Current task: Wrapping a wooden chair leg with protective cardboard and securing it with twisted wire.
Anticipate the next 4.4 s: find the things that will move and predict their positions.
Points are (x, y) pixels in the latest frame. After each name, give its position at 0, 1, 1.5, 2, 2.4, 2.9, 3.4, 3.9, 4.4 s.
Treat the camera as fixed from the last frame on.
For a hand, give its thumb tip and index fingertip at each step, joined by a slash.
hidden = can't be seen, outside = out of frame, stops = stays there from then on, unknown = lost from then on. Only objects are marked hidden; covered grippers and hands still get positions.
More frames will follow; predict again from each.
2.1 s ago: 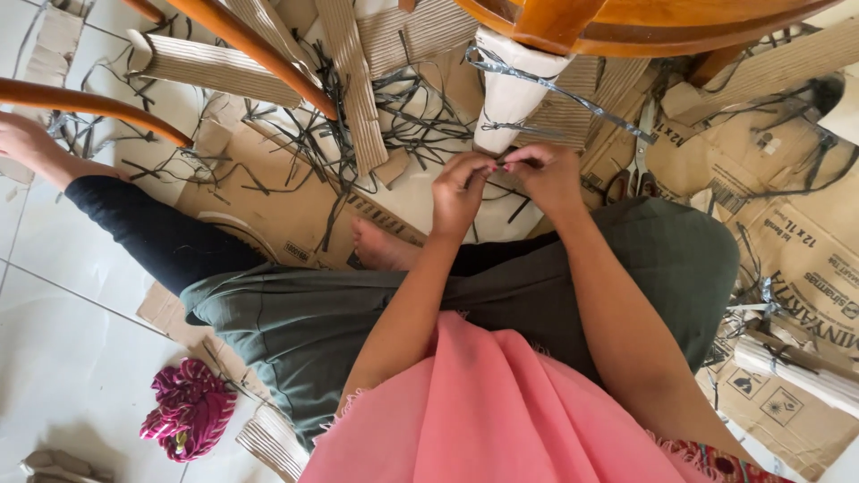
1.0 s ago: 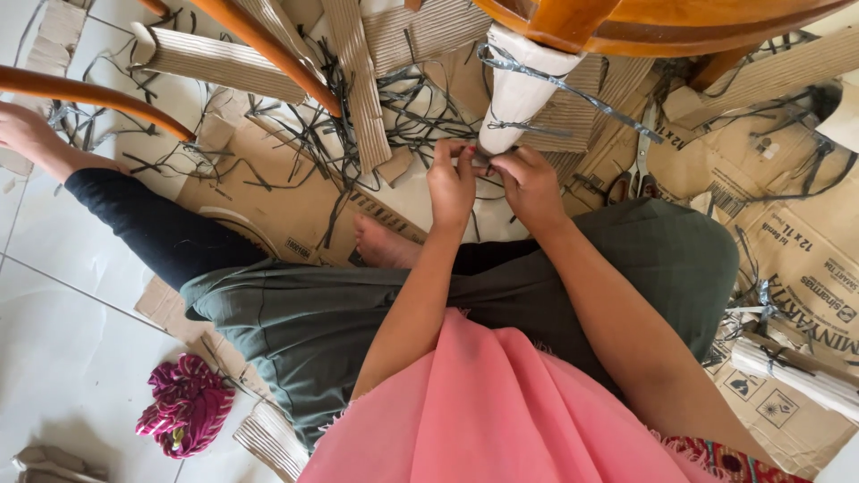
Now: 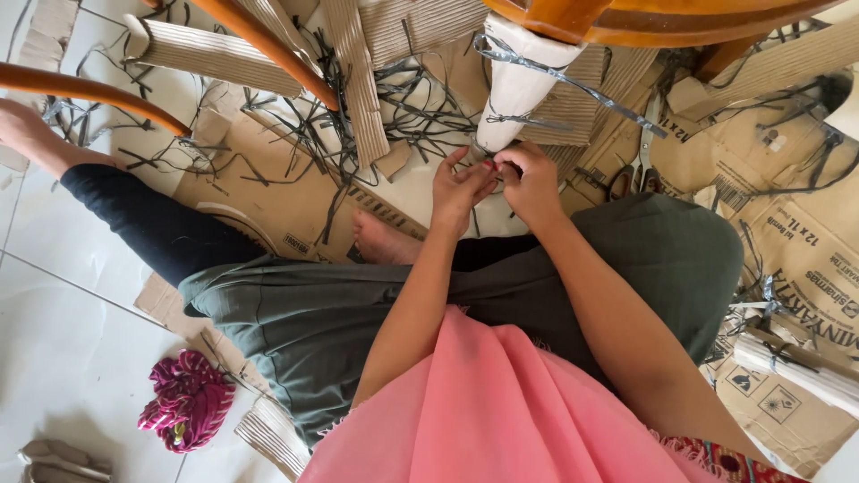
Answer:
round wooden table: (638, 20) outside outside outside outside outside outside outside outside
left hand: (488, 166)/(465, 153) (471, 176)/(458, 135) (519, 198)/(519, 147) (634, 222)/(649, 174) (637, 197)/(667, 161) (546, 32)/outside (496, 83)/(481, 44) (491, 102)/(472, 70) (494, 130)/(460, 90)
right hand: (500, 163)/(495, 160) (469, 151)/(488, 123) (515, 145)/(530, 128) (632, 157)/(659, 122) (671, 164)/(698, 147) (702, 130)/(740, 140) (688, 118)/(718, 116) (660, 120)/(705, 98) (655, 116)/(769, 116)

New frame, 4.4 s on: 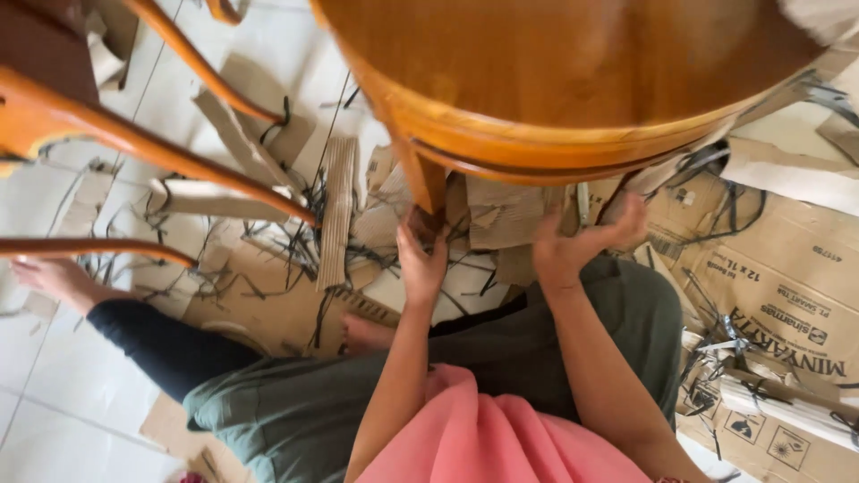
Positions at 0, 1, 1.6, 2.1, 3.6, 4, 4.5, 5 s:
round wooden table: (550, 78) (515, 130) stops
wide corrugated cardboard piece: (383, 215) (402, 180) (351, 252) (351, 252) (382, 265) (383, 263) (387, 252) (403, 257)
black tie string: hidden hidden (346, 313) (369, 268) (331, 293) hidden hidden hidden
left hand: (443, 231)/(411, 205) (390, 256)/(391, 270) (379, 306)/(374, 323) (371, 361)/(371, 345) (399, 311)/(379, 305) (403, 332)/(324, 289) (399, 287)/(412, 285) (436, 300)/(435, 288)
right hand: (564, 204)/(638, 196) (432, 228)/(441, 200) (407, 270)/(400, 241) (410, 246)/(388, 252) (420, 283)/(410, 249) (425, 268)/(430, 267) (430, 263)/(414, 244) (453, 244)/(460, 236)

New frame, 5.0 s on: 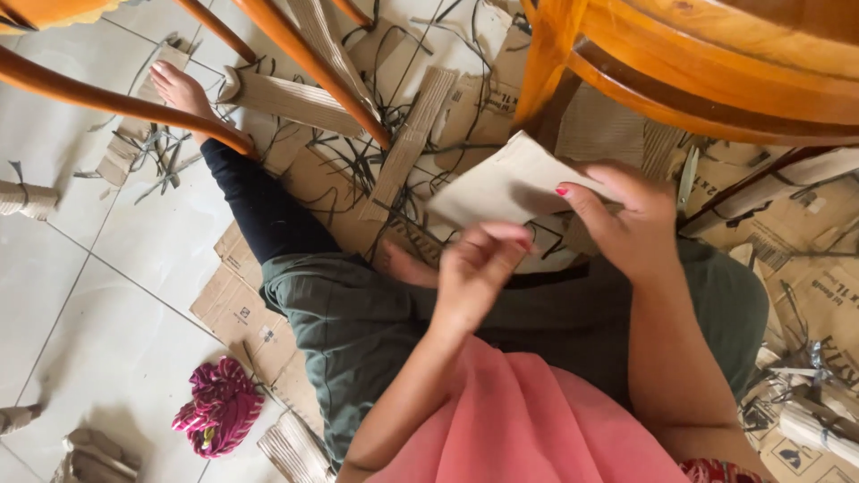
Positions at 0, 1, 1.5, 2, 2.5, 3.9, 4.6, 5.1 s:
wide corrugated cardboard piece: (507, 188) (542, 97) (536, 107) (542, 92) (553, 90) (526, 102) (535, 97) (529, 128)
black tie string: hidden hidden hidden hidden hidden (485, 208) (470, 77) (495, 101)
left hand: (528, 243)/(529, 230) (524, 77)/(505, 60) (510, 115)/(477, 58) (515, 127)/(511, 83) (530, 105)/(530, 69) (483, 215)/(491, 207) (512, 136)/(466, 77) (476, 132)/(480, 96)
right hand: (560, 187)/(572, 179) (557, 123)/(590, 99) (532, 124)/(597, 78) (535, 115)/(594, 75) (552, 123)/(596, 81) (521, 88)/(604, 63) (512, 96)/(605, 62) (523, 106)/(611, 53)

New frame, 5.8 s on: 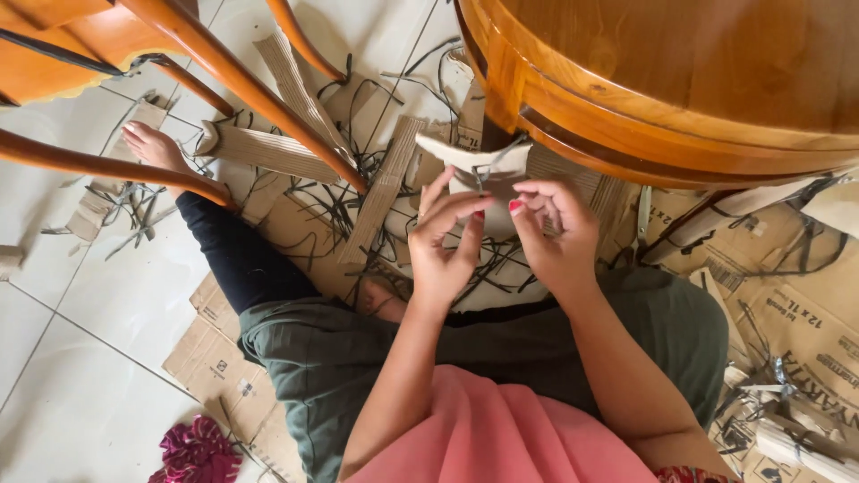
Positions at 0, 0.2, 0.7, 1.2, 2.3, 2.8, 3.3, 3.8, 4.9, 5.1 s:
wide corrugated cardboard piece: (481, 174) (495, 159) (518, 170) (517, 163) (464, 176) (478, 166) (498, 170) (494, 147) (472, 123) (477, 117)
black tie string: (494, 161) (519, 173) (549, 185) (650, 217) (443, 105) (411, 110) (415, 108) (439, 121) (467, 138) (477, 161)
left hand: (474, 216)/(493, 201) (493, 216)/(515, 211) (504, 194)/(497, 171) (522, 162)/(477, 129) (414, 113)/(462, 129) (421, 108)/(401, 79) (446, 115)/(432, 82) (456, 122)/(439, 95) (474, 152)/(456, 126) (467, 154)/(464, 135)
right hand: (516, 198)/(521, 186) (500, 211)/(512, 180) (557, 230)/(563, 229) (595, 187)/(595, 188) (555, 145)/(570, 138) (554, 153)/(553, 155) (552, 188)/(569, 165) (521, 172)/(553, 178) (504, 142)/(489, 132) (476, 143)/(469, 135)

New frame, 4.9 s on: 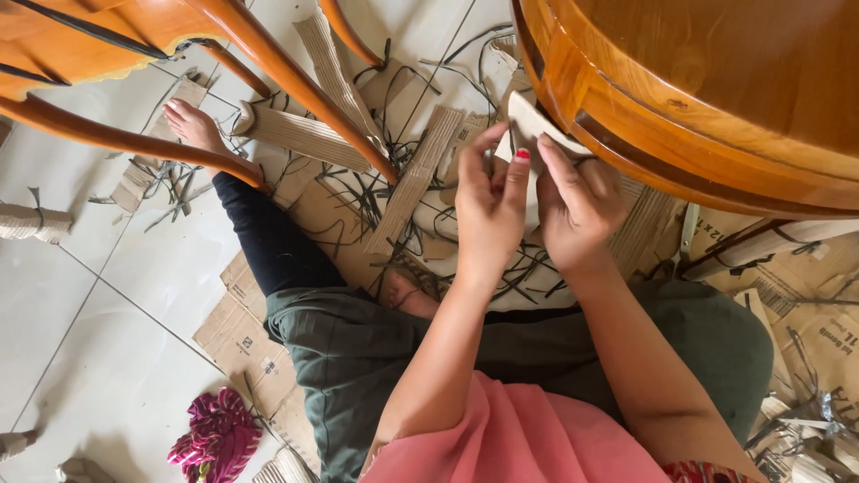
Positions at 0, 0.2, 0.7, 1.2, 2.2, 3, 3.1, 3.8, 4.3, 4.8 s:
black tie string: (513, 142) (521, 167) (519, 175) (564, 186) (570, 170) (541, 182) (541, 188) (546, 185) (570, 176) (551, 189)
left hand: (519, 157)/(501, 128) (511, 159)/(508, 137) (524, 184)/(533, 164) (485, 166)/(504, 143) (558, 169)/(567, 167) (550, 172)/(562, 169) (551, 177)/(563, 177) (548, 183)/(557, 185) (550, 193)/(551, 197) (555, 188)/(551, 190)
right hand: (553, 150)/(540, 139) (522, 149)/(517, 141) (522, 161)/(520, 146) (549, 177)/(539, 181) (545, 225)/(540, 187) (575, 173)/(569, 175) (566, 165)/(567, 168) (549, 182)/(562, 171) (557, 182)/(560, 165) (563, 178)/(572, 175)

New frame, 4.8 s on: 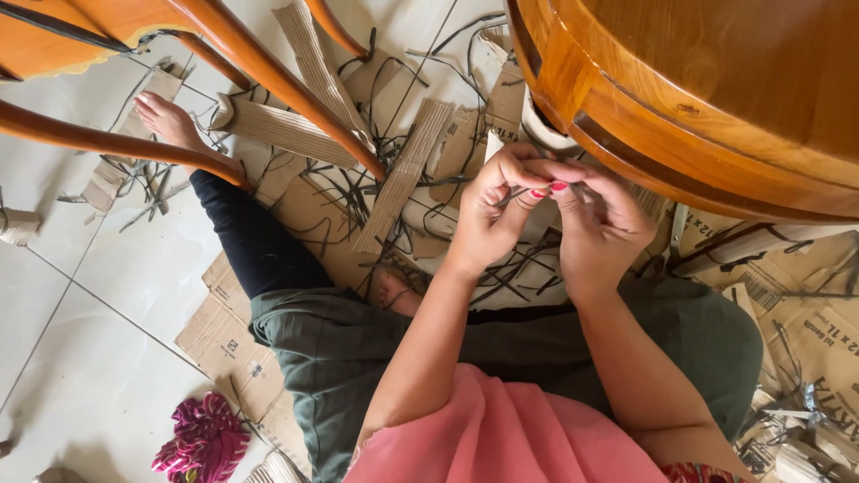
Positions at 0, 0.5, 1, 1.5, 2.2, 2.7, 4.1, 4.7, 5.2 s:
black tie string: (548, 188) (550, 168) (548, 150) (537, 148) (565, 159) (559, 153) (548, 161) (544, 159) (546, 151)
left hand: (552, 187)/(548, 190) (529, 152)/(529, 159) (496, 109)/(500, 119) (541, 153)/(521, 149) (549, 165)/(550, 165) (550, 165)/(557, 162) (538, 155)/(524, 162) (532, 161)/(489, 141) (517, 136)/(479, 135)
right hand: (559, 176)/(569, 173) (586, 189)/(568, 194) (594, 177)/(568, 189) (584, 160)/(561, 159) (564, 184)/(541, 196) (558, 164)/(556, 167) (559, 170)/(555, 173) (551, 171)/(562, 158) (573, 160)/(619, 141)

